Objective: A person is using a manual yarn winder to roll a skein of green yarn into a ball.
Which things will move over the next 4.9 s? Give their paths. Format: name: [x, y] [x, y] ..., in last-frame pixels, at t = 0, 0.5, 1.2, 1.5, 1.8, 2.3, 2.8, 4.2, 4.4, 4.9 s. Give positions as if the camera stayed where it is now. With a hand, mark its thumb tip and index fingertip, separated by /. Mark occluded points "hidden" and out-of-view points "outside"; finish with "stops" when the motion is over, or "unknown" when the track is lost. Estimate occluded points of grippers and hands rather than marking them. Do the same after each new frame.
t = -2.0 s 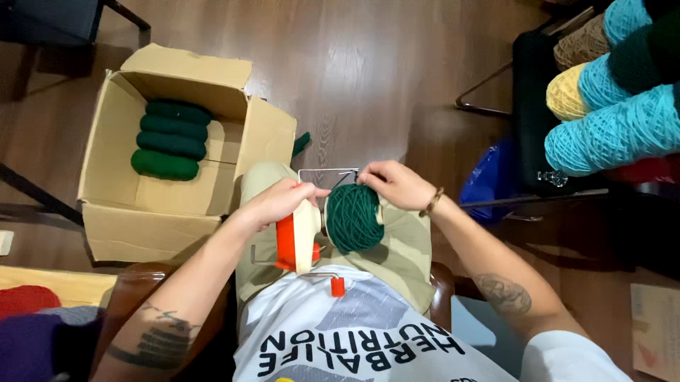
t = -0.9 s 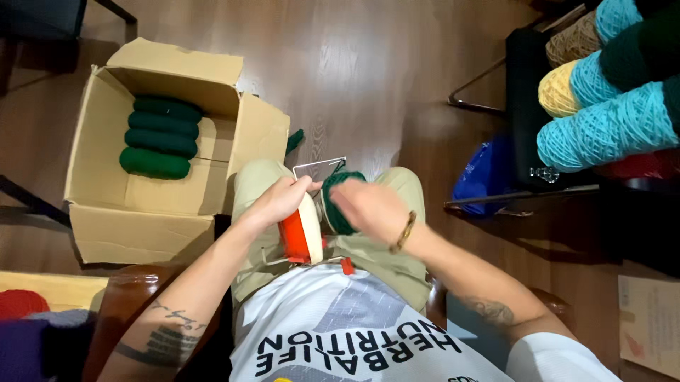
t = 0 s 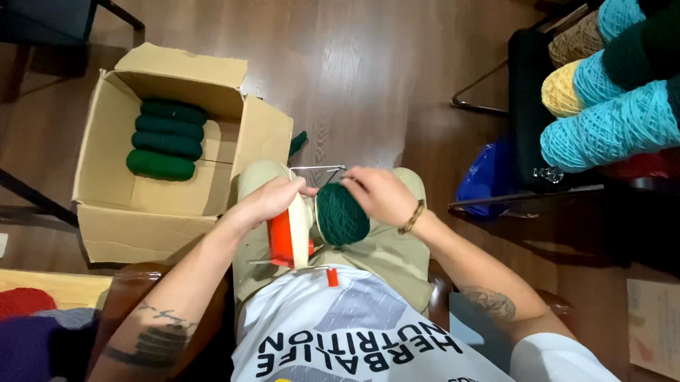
cream and red yarn winder: [291, 231] [277, 214] [281, 239] [303, 233] [288, 223] [282, 226] [298, 238] [326, 228] [324, 213] [328, 191]
green yarn ball: [342, 213] [334, 187] [339, 230] [344, 220] [336, 197] [343, 194] [358, 197] [373, 175] [358, 153] [350, 123]
left hand: [310, 187]/[316, 194] [282, 171]/[295, 177] [305, 201]/[310, 211] [324, 197]/[318, 213] [290, 178]/[300, 188] [285, 182]/[307, 183] [294, 190]/[320, 191] [314, 184]/[337, 177] [303, 175]/[319, 164] [300, 159]/[316, 164]
right hand: [343, 182]/[343, 181] [360, 239]/[363, 233] [353, 190]/[362, 186] [334, 202]/[346, 203] [360, 236]/[369, 235] [382, 223]/[374, 166] [368, 175]/[351, 155] [360, 170]/[354, 142] [410, 165]/[400, 169] [376, 222]/[377, 213]

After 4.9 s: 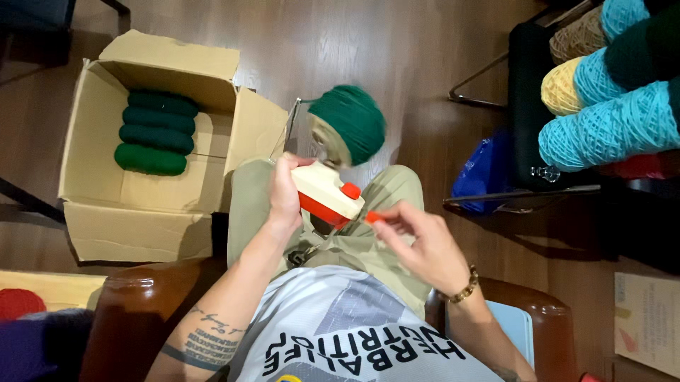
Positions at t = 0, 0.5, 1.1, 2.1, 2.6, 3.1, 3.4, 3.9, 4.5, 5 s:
cream and red yarn winder: [326, 194] [331, 194] [336, 206] [334, 204] [335, 188] [339, 196] [335, 185] [346, 190] [340, 181] [348, 196]
green yarn ball: [348, 123] [357, 121] [365, 134] [356, 135] [349, 110] [352, 129] [349, 116] [370, 121] [363, 106] [371, 125]
left hand: [297, 160]/[313, 165] [298, 161]/[313, 165] [306, 172]/[320, 176] [303, 173]/[318, 180] [301, 156]/[320, 159] [307, 166]/[321, 174] [298, 155]/[315, 163] [315, 160]/[327, 163] [308, 151]/[321, 156] [317, 168]/[328, 172]
right hand: [376, 229]/[376, 219] [371, 230]/[373, 220] [376, 220]/[377, 211] [394, 223]/[400, 203] [371, 241]/[371, 232] [405, 188]/[409, 179] [371, 237]/[374, 224] [406, 182]/[410, 174] [371, 241]/[375, 228] [410, 187]/[414, 178]

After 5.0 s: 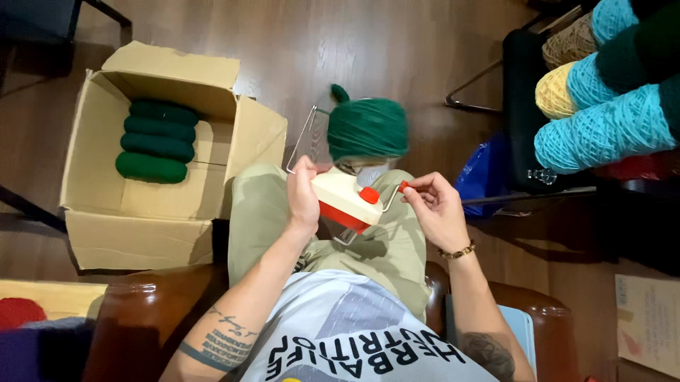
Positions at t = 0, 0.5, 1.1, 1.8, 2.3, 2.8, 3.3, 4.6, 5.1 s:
green yarn ball: [367, 129] [359, 128] [366, 127] [352, 122] [361, 123] [361, 119] [357, 118] [354, 119] [359, 128]
left hand: [314, 172]/[325, 176] [311, 170]/[325, 176] [309, 167]/[321, 175] [305, 165]/[323, 166] [306, 165]/[325, 167] [309, 169]/[326, 173] [302, 161]/[317, 164] [304, 169]/[322, 170] [305, 169]/[321, 171]
right hand: [407, 190]/[410, 181] [408, 192]/[413, 182] [402, 213]/[406, 204] [383, 238]/[385, 227] [381, 228]/[383, 218] [412, 185]/[422, 169] [372, 244]/[378, 226] [379, 212]/[385, 198] [400, 200]/[414, 188]

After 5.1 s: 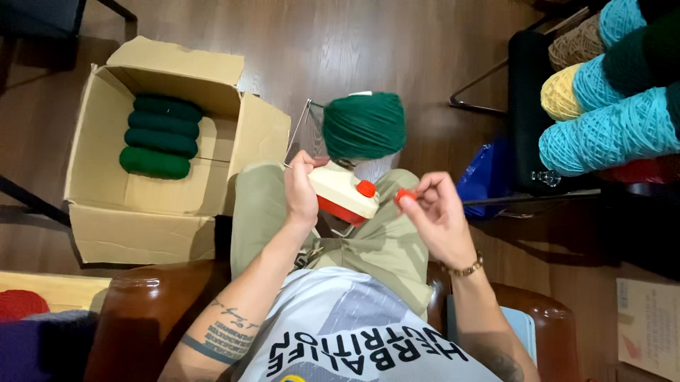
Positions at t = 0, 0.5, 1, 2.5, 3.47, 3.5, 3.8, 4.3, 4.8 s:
green yarn ball: [363, 125] [366, 123] [363, 122] [361, 115] [365, 114] [365, 113] [357, 110] [367, 120] [352, 111]
right hand: [404, 198]/[418, 187] [380, 223]/[388, 211] [412, 188]/[428, 176] [378, 237]/[391, 223] [401, 204]/[420, 189] [397, 210]/[415, 195] [370, 235]/[382, 221] [409, 177]/[424, 165] [379, 230]/[395, 215]

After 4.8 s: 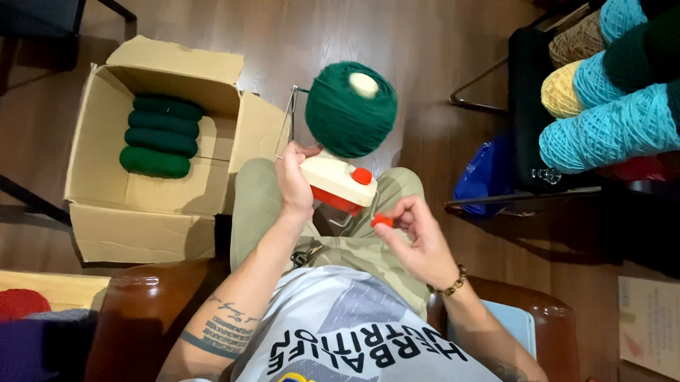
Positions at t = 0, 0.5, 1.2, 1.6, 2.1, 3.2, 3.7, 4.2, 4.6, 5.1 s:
cream and red yarn winder: [338, 184] [346, 190] [341, 186] [343, 188] [343, 188] [340, 188] [350, 210] [360, 219] [359, 230] [383, 197]
green yarn ball: [352, 109] [364, 112] [354, 110] [363, 110] [360, 114] [351, 111] [374, 142] [373, 144] [361, 161] [390, 129]
loose green yarn skein: hidden hidden [315, 147] hidden hidden [284, 100] [317, 121] [309, 140] [289, 163] [298, 134]
left hand: [303, 155]/[321, 157] [312, 160]/[326, 166] [307, 157]/[322, 160] [309, 162]/[324, 162] [309, 159]/[327, 161] [306, 163]/[322, 162] [323, 175]/[339, 181] [329, 187]/[333, 179] [290, 142]/[289, 150] [300, 150]/[294, 146]
right hand: [379, 228]/[395, 213] [392, 200]/[402, 192] [383, 232]/[399, 220] [385, 207]/[395, 200] [411, 179]/[429, 171] [371, 231]/[380, 217] [438, 151]/[431, 150] [373, 227]/[372, 196] [372, 242]/[377, 205] [394, 209]/[398, 179]

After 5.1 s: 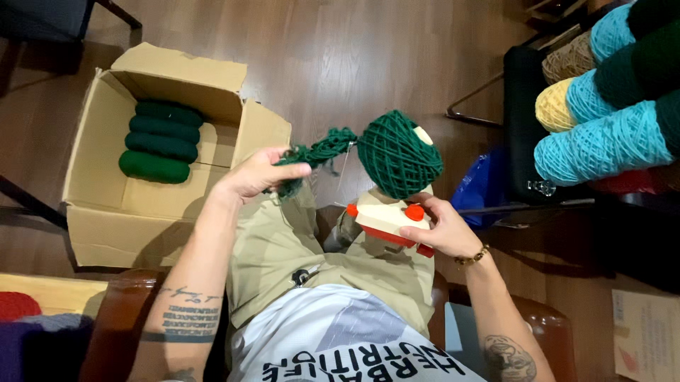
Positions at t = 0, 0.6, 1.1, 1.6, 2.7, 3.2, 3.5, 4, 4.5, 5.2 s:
cream and red yarn winder: [390, 220] [401, 203] [382, 195] [371, 182] [369, 174] [381, 184] [378, 179] [376, 184] [391, 193] [402, 205]
green yarn ball: [399, 154] [419, 136] [395, 127] [373, 108] [373, 98] [392, 108] [393, 104] [385, 108] [404, 121] [404, 136]
loose green yarn skein: [312, 157] [322, 154] [328, 157] [328, 157] [328, 157] [328, 157] [328, 128] [328, 76] [341, 121] [337, 108]
left hand: [313, 171]/[306, 167] [300, 145]/[312, 160] [390, 192]/[368, 163] [373, 168]/[351, 154] [371, 157]/[347, 142] [385, 175]/[365, 155] [384, 169]/[364, 149] [380, 170]/[361, 150] [394, 185]/[373, 161] [339, 96]/[335, 98]
right hand: [400, 232]/[404, 202] [413, 215]/[417, 189] [403, 207]/[401, 176] [423, 201]/[411, 197] [420, 207]/[418, 197] [449, 157]/[448, 148] [449, 179]/[446, 171] [418, 212]/[417, 207] [401, 214]/[411, 171] [416, 217]/[421, 188]

